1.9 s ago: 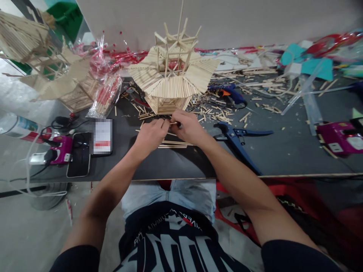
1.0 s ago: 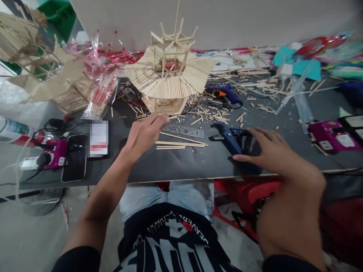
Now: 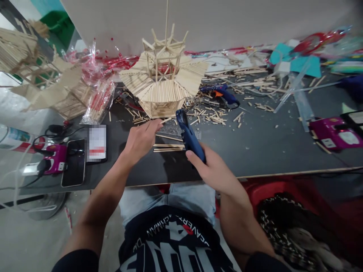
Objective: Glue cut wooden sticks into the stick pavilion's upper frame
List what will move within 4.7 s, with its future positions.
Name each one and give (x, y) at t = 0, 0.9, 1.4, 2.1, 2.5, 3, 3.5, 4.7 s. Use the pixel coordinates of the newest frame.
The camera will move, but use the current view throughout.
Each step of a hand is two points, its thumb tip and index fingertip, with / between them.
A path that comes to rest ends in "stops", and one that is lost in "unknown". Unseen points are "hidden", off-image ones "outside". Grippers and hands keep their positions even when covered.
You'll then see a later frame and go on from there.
blue-handled cutter: (190, 138) (174, 137) stops
right hand: (187, 150)/(186, 151) (172, 150)/(172, 146) (171, 152)/(171, 146) (171, 151)/(172, 148) (171, 149)/(175, 155) (171, 149)/(174, 153) stops

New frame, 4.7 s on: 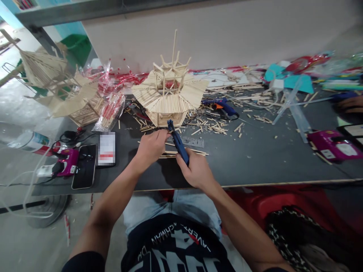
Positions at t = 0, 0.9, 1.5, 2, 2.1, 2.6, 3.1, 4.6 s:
blue-handled cutter: (179, 143) (235, 143) (256, 144) (261, 135) stops
short wooden stick: (169, 132) (167, 126) (177, 76) (184, 72) (179, 73) (174, 72) (174, 70) (170, 71)
left hand: (169, 134)/(166, 137) (161, 131)/(167, 127) (170, 80)/(173, 79) (175, 76)/(181, 56) (173, 76)/(178, 54) (172, 74)/(177, 51) (172, 73)/(175, 53) (161, 73)/(164, 71)
right hand: (176, 155)/(179, 159) (229, 152)/(239, 145) (250, 151)/(278, 148) (206, 76)/(203, 62) (188, 68)/(183, 62) (180, 72)/(176, 74) stops

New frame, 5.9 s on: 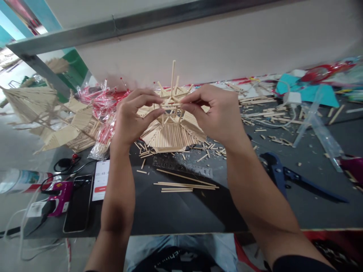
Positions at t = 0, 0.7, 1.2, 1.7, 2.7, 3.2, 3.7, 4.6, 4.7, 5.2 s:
blue hot glue gun: (244, 131) (244, 131) (228, 123) (278, 69) (237, 85) (232, 87) (232, 87) (228, 80) (233, 77) (227, 79)
short wooden stick: (171, 104) (180, 121) (170, 128) (172, 120) (180, 121) (179, 123) (179, 123) (154, 98) (154, 97) (158, 97)
left hand: (164, 110)/(163, 104) (172, 125)/(180, 124) (165, 132)/(169, 132) (168, 124)/(169, 122) (176, 125)/(176, 125) (176, 126)/(177, 124) (177, 126)/(178, 124) (154, 95)/(152, 99) (151, 95)/(152, 94) (152, 96)/(153, 90)
right hand: (182, 106)/(180, 107) (219, 116)/(222, 110) (234, 131)/(232, 130) (244, 93)/(253, 78) (225, 100)/(226, 92) (223, 101)/(223, 88) (223, 101)/(222, 85) (205, 96)/(214, 80) (208, 94)/(215, 76) (209, 94)/(213, 81)

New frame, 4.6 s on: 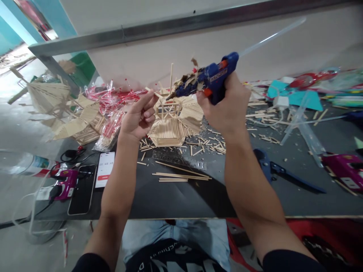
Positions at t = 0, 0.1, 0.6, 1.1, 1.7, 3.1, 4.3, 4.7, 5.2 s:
blue hot glue gun: (211, 78) (215, 75) (212, 77) (210, 78) (208, 79) (228, 130) stops
short wooden stick: (155, 94) (155, 93) (159, 94) (158, 94) (159, 95) (167, 114) (175, 121) stops
left hand: (155, 91)/(154, 94) (153, 92)/(154, 90) (153, 93)/(155, 88) (155, 93)/(158, 90) (157, 91)/(158, 90) (170, 118)/(162, 111) (182, 130)/(173, 122) (175, 129)/(169, 123) (179, 129)/(171, 123)

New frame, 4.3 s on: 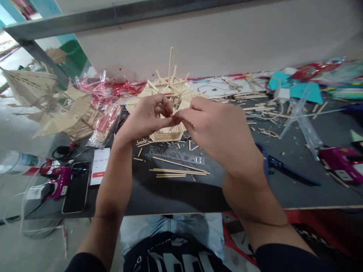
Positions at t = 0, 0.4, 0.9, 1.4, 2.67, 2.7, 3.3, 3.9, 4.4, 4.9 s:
short wooden stick: (173, 114) (174, 116) (172, 116) (170, 107) (161, 90) (161, 90) (162, 88) (171, 89) (172, 89) (176, 89)
left hand: (181, 124)/(171, 115) (173, 123)/(167, 116) (178, 122)/(169, 116) (167, 107)/(161, 103) (154, 93)/(148, 92) (153, 93)/(149, 92) (155, 90)/(151, 88) (175, 93)/(172, 88) (169, 91)/(172, 92) (171, 92)/(171, 91)
right hand: (188, 117)/(184, 124) (186, 117)/(182, 125) (180, 117)/(175, 122) (181, 111)/(174, 115) (177, 92)/(173, 92) (177, 92)/(173, 92) (172, 90)/(169, 95) (177, 90)/(170, 86) (177, 89)/(172, 76) (182, 98)/(187, 80)

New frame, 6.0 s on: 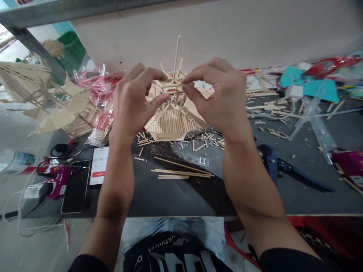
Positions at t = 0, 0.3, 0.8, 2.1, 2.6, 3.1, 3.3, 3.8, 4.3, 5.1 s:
short wooden stick: (175, 85) (175, 84) (181, 85) hidden (186, 84) (187, 83) (186, 84) (187, 83) (186, 83) (181, 87)
left hand: (177, 98)/(166, 82) (178, 96)/(168, 82) (184, 89)/(181, 85) (178, 87)/(181, 87) (176, 87)/(185, 84) (170, 90)/(185, 84) (171, 91)/(185, 84) (172, 90)/(185, 85) (173, 87)/(186, 85) (176, 95)/(179, 79)
right hand: (181, 87)/(180, 87) (182, 86)/(179, 88) (182, 86)/(180, 89) (182, 88)/(178, 87) (187, 93)/(189, 86) (185, 90)/(189, 89) (185, 90)/(189, 89) (187, 90)/(188, 90) (187, 89)/(187, 90) (185, 91)/(189, 87)

